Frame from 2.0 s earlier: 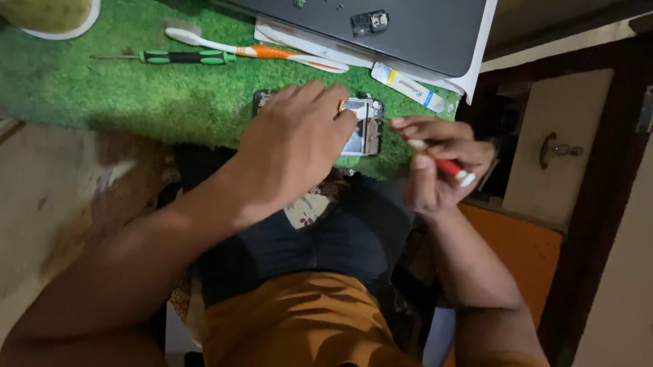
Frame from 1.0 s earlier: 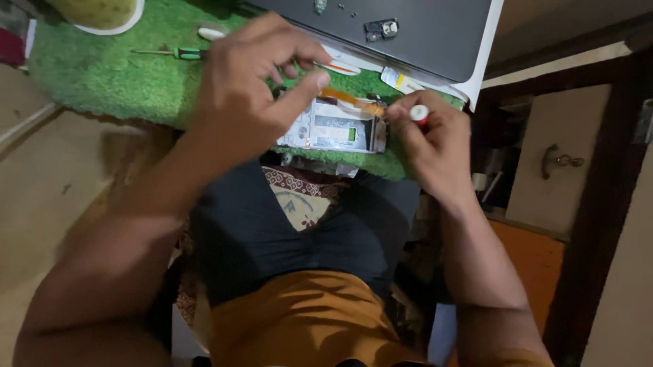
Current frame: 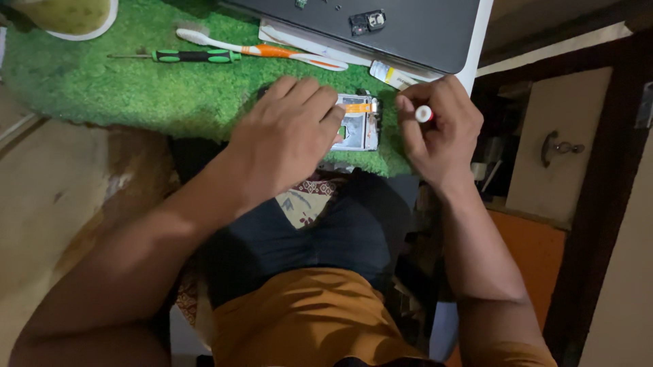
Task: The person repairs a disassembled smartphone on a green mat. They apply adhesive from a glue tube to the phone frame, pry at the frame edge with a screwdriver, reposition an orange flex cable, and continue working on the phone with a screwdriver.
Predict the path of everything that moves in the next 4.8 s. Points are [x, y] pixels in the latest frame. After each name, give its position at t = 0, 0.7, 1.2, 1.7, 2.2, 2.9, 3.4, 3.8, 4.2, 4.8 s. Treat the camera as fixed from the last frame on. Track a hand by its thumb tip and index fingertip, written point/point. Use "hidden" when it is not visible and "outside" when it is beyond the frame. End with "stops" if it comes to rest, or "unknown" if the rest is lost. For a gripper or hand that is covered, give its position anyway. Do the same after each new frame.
red screwdriver with white cap: [425, 116] [413, 131] [427, 123] [418, 126] [457, 152] [482, 333] [439, 146] [388, 123] [403, 125] [410, 130]
orange flex cable: [349, 108] [346, 111] [333, 112] [333, 109] [334, 110] [328, 107] [345, 106] [347, 104] [350, 102] [325, 81]
left hand: [333, 132]/[335, 109] [332, 115]/[338, 102] [290, 87]/[282, 86] [299, 120]/[285, 108] [299, 117]/[287, 108] [304, 130]/[284, 109] [330, 114]/[326, 106] [324, 114]/[320, 107] [325, 110]/[328, 100] [304, 79]/[306, 76]
right hand: [403, 99]/[410, 104] [398, 120]/[391, 102] [410, 108]/[408, 94] [404, 115]/[400, 95] [420, 115]/[419, 111] [426, 332]/[429, 318] [406, 103]/[412, 102] [390, 113]/[377, 76] [400, 115]/[390, 88] [384, 140]/[395, 92]

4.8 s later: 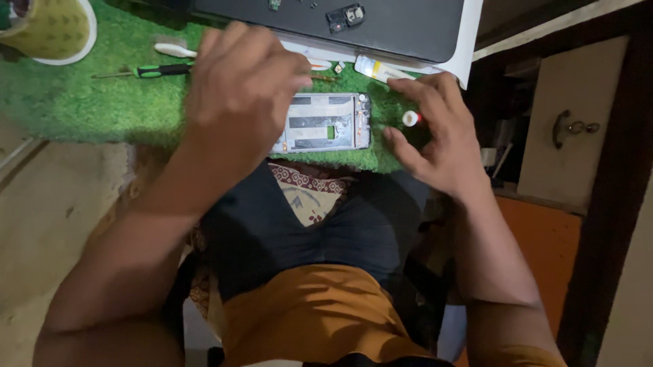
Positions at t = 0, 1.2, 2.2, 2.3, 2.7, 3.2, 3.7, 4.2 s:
red screwdriver with white cap: [414, 118] [450, 10] [422, 107] [413, 111] [403, 115] [400, 123] [397, 135] [402, 136]
orange flex cable: [318, 77] [259, 84] stops
small green circuit board: [274, 4] [274, 4] [365, 106] [365, 109] [365, 109] [363, 116] stops
left hand: [299, 76]/[301, 73] [320, 79]/[291, 24] [368, 145]/[356, 103] [356, 150]/[346, 99] [344, 163]/[354, 108] [344, 164]/[352, 109] [339, 166]/[340, 105] [341, 160]/[353, 105]
right hand: [388, 131]/[396, 81] [434, 16]/outside [398, 115]/[394, 83] [382, 126]/[385, 85] [370, 133]/[373, 92] [371, 143]/[366, 104] [368, 160]/[363, 115] [381, 152]/[371, 106]

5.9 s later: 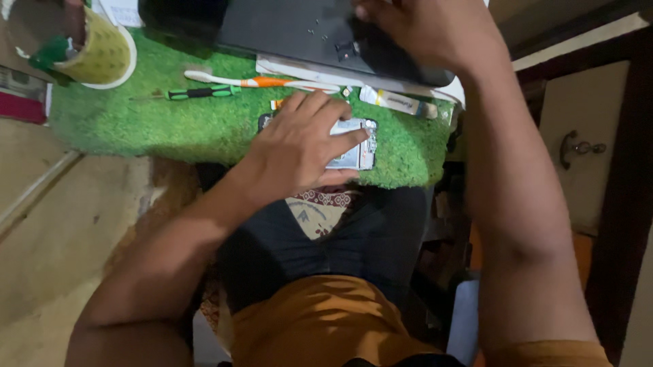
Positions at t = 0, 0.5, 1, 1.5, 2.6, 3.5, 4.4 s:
red screwdriver with white cap: hidden [369, 32] [411, 50] [394, 137] [411, 146] [452, 106] [434, 111]
right hand: [362, 9]/[374, 2] [375, 44]/[372, 25] [393, 62]/[404, 51] [385, 135]/[386, 123] [387, 138]/[384, 127] [441, 113]/[454, 96] [421, 113]/[452, 95]

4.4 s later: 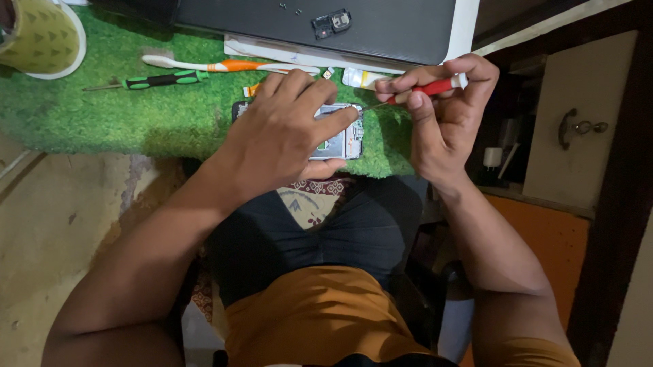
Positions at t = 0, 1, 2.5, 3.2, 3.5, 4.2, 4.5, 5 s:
red screwdriver with white cap: [428, 90] [428, 92] [428, 92] [413, 109] [420, 105] [425, 95] stops
right hand: [415, 92]/[447, 72] [413, 95]/[445, 77] [412, 96]/[443, 79] [400, 113]/[430, 94] [406, 107]/[436, 85] [410, 101]/[442, 76] stops

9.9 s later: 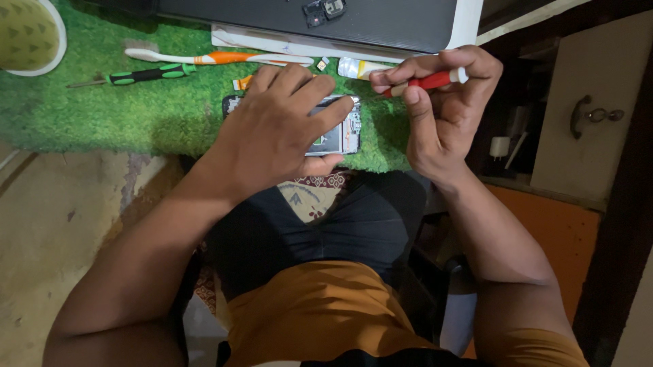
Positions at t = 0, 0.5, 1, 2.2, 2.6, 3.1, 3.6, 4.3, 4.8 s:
red screwdriver with white cap: [428, 82] [427, 83] [404, 87] [373, 73] [386, 73] [384, 74] [379, 82] [463, 46] [451, 59]
left hand: [335, 163]/[347, 104] [334, 163]/[346, 106] [334, 162]/[345, 108] [339, 159]/[352, 114] [340, 157]/[353, 113] [338, 156]/[351, 112] [340, 155]/[352, 111] [341, 160]/[353, 107] outside
right hand: [410, 86]/[447, 58] [409, 89]/[446, 58] [384, 96]/[411, 59] [365, 83]/[371, 54] [374, 80]/[376, 50] [366, 73]/[373, 42] [370, 82]/[372, 59] [450, 52]/outside [436, 68]/[454, 29]

